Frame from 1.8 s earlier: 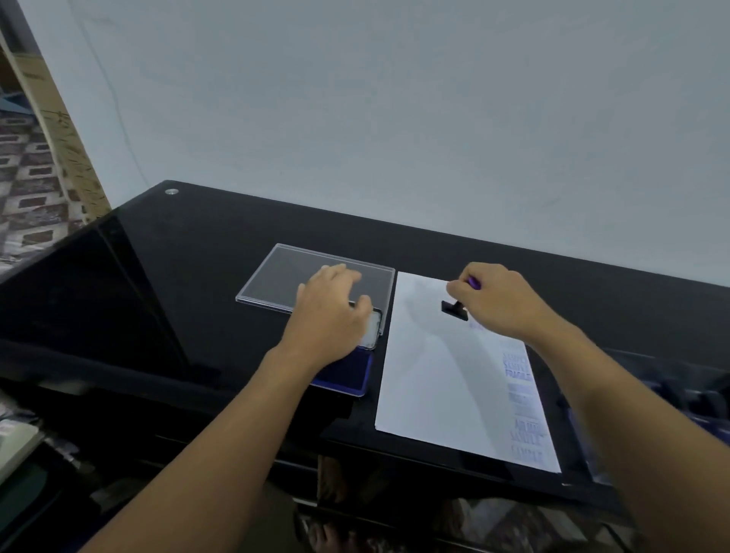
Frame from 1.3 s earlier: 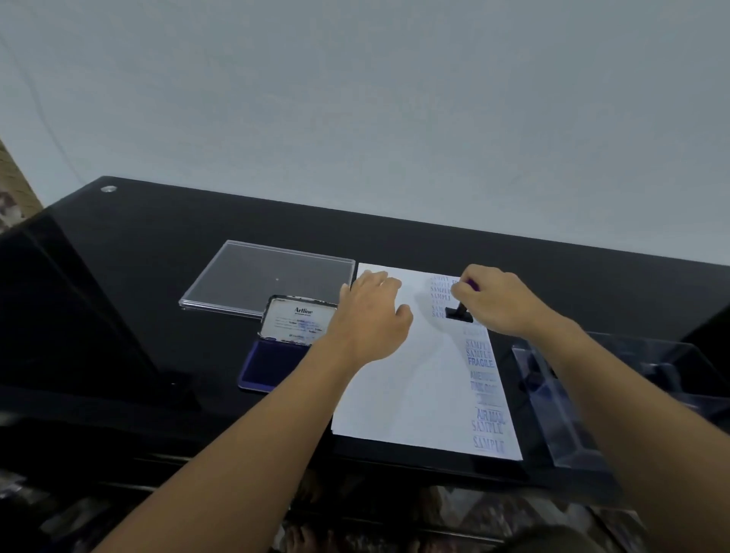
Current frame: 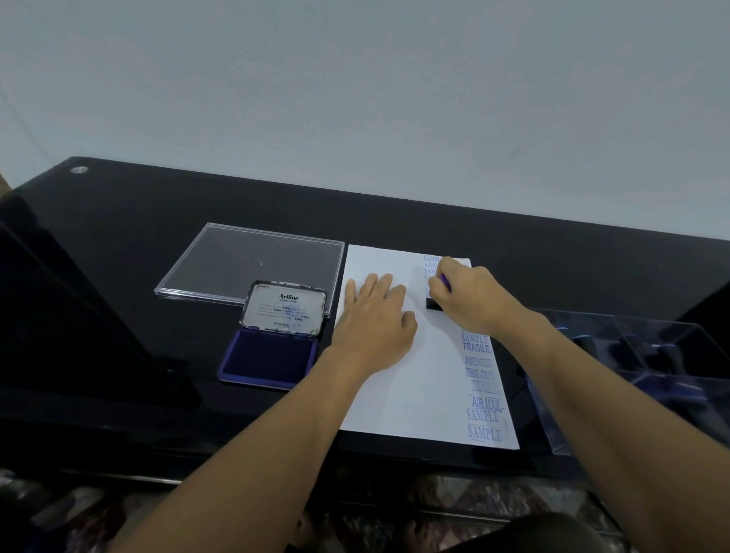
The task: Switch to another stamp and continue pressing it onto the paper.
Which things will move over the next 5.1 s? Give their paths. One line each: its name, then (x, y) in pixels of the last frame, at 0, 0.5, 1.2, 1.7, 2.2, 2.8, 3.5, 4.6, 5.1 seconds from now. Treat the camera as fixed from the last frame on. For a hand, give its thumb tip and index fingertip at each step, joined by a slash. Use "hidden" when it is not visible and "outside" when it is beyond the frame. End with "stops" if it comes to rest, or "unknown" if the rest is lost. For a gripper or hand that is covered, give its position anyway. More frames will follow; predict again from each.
black rubber stamp with purple-topped handle: (439, 293) (437, 294) (437, 295) (437, 295) (459, 268) (466, 267) (338, 292) (274, 346) (276, 347)
left hand: (403, 308)/(400, 294) (404, 308)/(401, 292) (404, 307)/(401, 289) (404, 308)/(401, 287) (399, 290)/(397, 270) (378, 268)/(375, 244) (236, 295)/(232, 264) (208, 339)/(200, 308) (207, 340)/(199, 309)
right hand: (437, 277)/(448, 289) (435, 280)/(444, 287) (432, 280)/(441, 286) (436, 278)/(446, 286) (454, 246)/(458, 262) (461, 246)/(468, 254) (335, 269)/(346, 286) (264, 337)/(278, 336) (263, 341)/(278, 338)

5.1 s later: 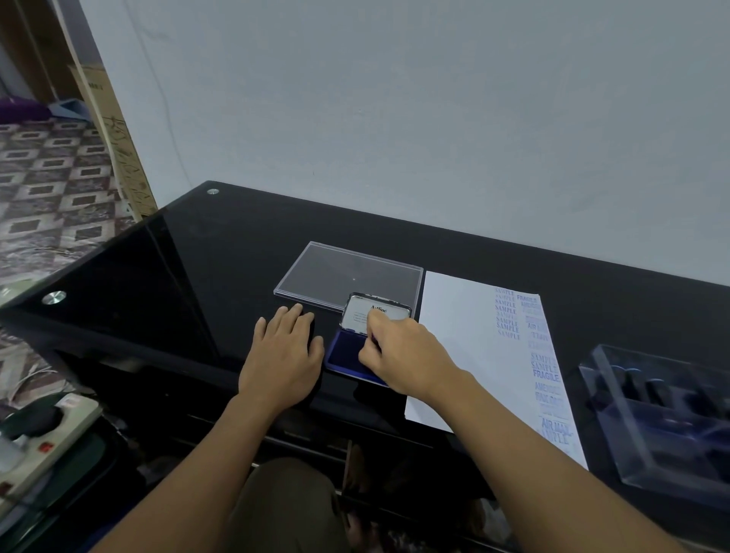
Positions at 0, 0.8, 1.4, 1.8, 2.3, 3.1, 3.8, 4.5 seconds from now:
black rubber stamp with purple-topped handle: (373, 347) (373, 348) (373, 348) (374, 347) (375, 341) (536, 316) (521, 328) (513, 330)
left hand: (316, 334)/(308, 309) (312, 333)/(307, 309) (313, 332)/(308, 309) (315, 329)/(309, 305) (330, 311)/(327, 285) (469, 298)/(467, 278) (477, 328)/(475, 314) (475, 330)/(473, 316)
right hand: (364, 340)/(375, 340) (365, 341)/(375, 342) (366, 341)/(377, 342) (367, 340)/(379, 343) (368, 332)/(380, 339) (538, 300)/(537, 313) (514, 315)/(522, 326) (511, 319)/(522, 328)

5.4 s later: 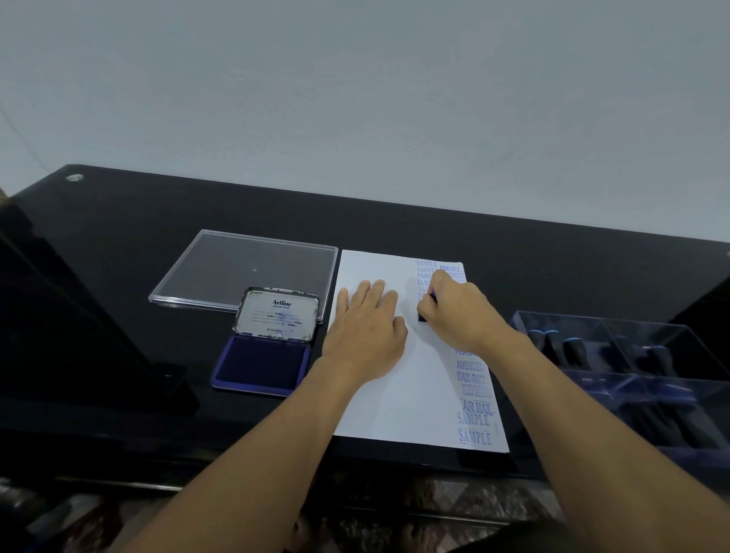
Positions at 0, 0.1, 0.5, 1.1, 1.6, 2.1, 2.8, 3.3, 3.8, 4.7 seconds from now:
black rubber stamp with purple-topped handle: (429, 307) (429, 307) (428, 309) (428, 307) (428, 307) (464, 271) (470, 272) (439, 286) (301, 314) (234, 350)
left hand: (393, 313)/(393, 291) (393, 313)/(392, 292) (394, 313)/(393, 294) (395, 313)/(392, 292) (394, 313)/(393, 289) (393, 312)/(392, 289) (397, 306)/(394, 283) (334, 274)/(336, 262) (217, 316)/(216, 294) (201, 342)/(196, 311)
right hand: (427, 295)/(437, 302) (426, 296)/(435, 302) (429, 297)/(439, 304) (428, 296)/(439, 303) (428, 295)/(438, 301) (461, 253)/(467, 265) (467, 253)/(474, 259) (433, 271)/(442, 279) (297, 300)/(315, 314) (224, 340)/(239, 340)

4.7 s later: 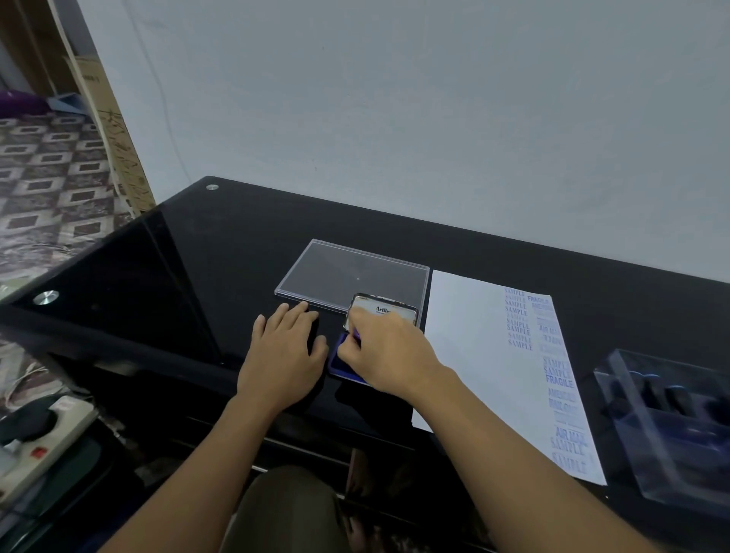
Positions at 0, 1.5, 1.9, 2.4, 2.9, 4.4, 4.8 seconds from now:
black rubber stamp with purple-topped handle: (354, 343) (354, 344) (355, 346) (354, 344) (354, 344) (526, 324) (545, 331)
left hand: (319, 334)/(314, 307) (319, 334)/(314, 309) (319, 334)/(314, 309) (319, 334)/(315, 309) (320, 334)/(315, 310) (447, 293)/(446, 277) (490, 321)/(488, 298)
right hand: (347, 333)/(358, 336) (351, 337)/(360, 336) (352, 334)/(361, 334) (351, 333)/(360, 333) (351, 334)/(362, 334) (533, 302)/(534, 317) (544, 317)/(552, 328)

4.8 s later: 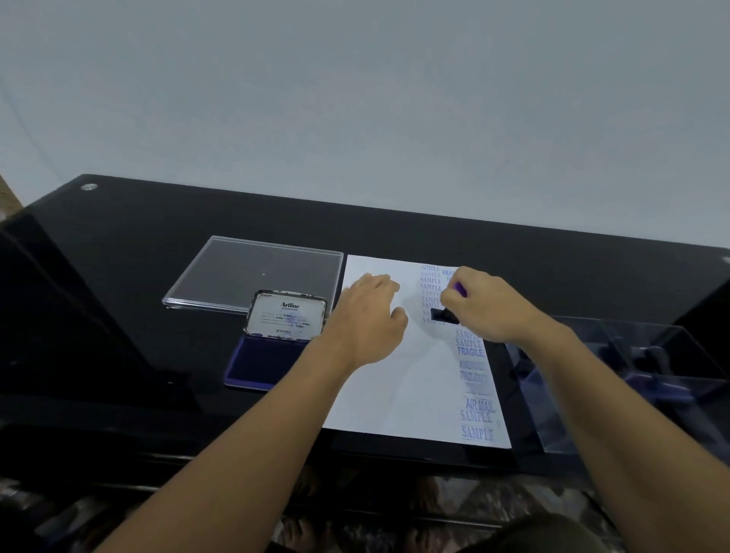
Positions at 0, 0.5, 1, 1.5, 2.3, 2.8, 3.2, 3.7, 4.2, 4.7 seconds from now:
black rubber stamp with purple-topped handle: (449, 306) (441, 312) (437, 313) (434, 317) (433, 318) (432, 318) (433, 317) (432, 318) (432, 318) (441, 301)
left hand: (396, 302)/(395, 278) (399, 319)/(400, 297) (398, 319)/(400, 301) (398, 323)/(399, 304) (399, 323)/(399, 300) stops
right hand: (447, 291)/(455, 302) (433, 300)/(444, 308) (430, 300)/(440, 307) (432, 305)/(443, 312) (431, 308)/(442, 313) (430, 307)/(440, 313) (432, 307)/(441, 312) (429, 307)/(440, 311) (431, 308)/(442, 312) (440, 289)/(451, 298)

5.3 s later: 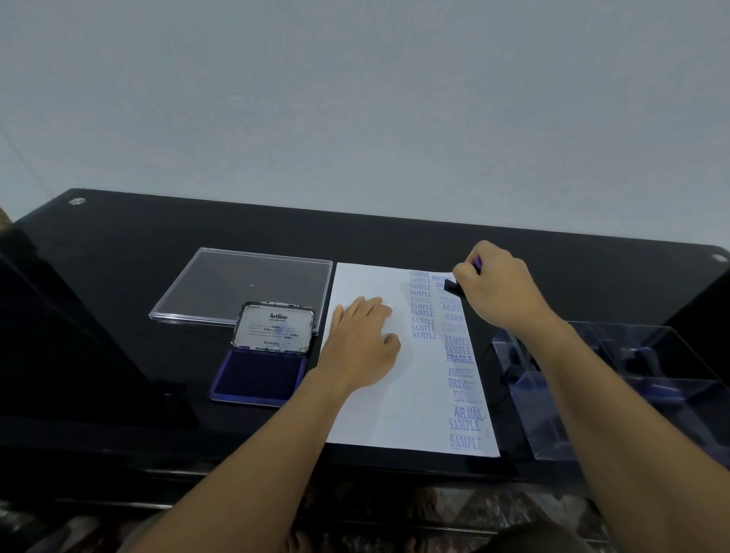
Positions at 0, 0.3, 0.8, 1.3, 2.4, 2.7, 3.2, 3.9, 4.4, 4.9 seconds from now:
black rubber stamp with purple-topped handle: (463, 279) (465, 281) (518, 299) (686, 346) (712, 439) (711, 437) (719, 440) stops
left hand: (387, 330)/(389, 305) (387, 330)/(389, 305) (411, 308)/(409, 287) (538, 333)/(531, 305) (646, 421)/(625, 391) (646, 422)/(623, 389) (643, 412)/(628, 386) (531, 343)/(520, 319) (531, 348)/(518, 320) (528, 349)/(513, 317)
right hand: (463, 261)/(467, 272) (467, 262)/(470, 275) (523, 274)/(515, 291) (678, 335)/(674, 342) (713, 421)/(720, 410) (723, 417)/outside (711, 392)/(717, 394) (552, 334)/(547, 339) (516, 345)/(535, 349) (526, 347)/(541, 354)

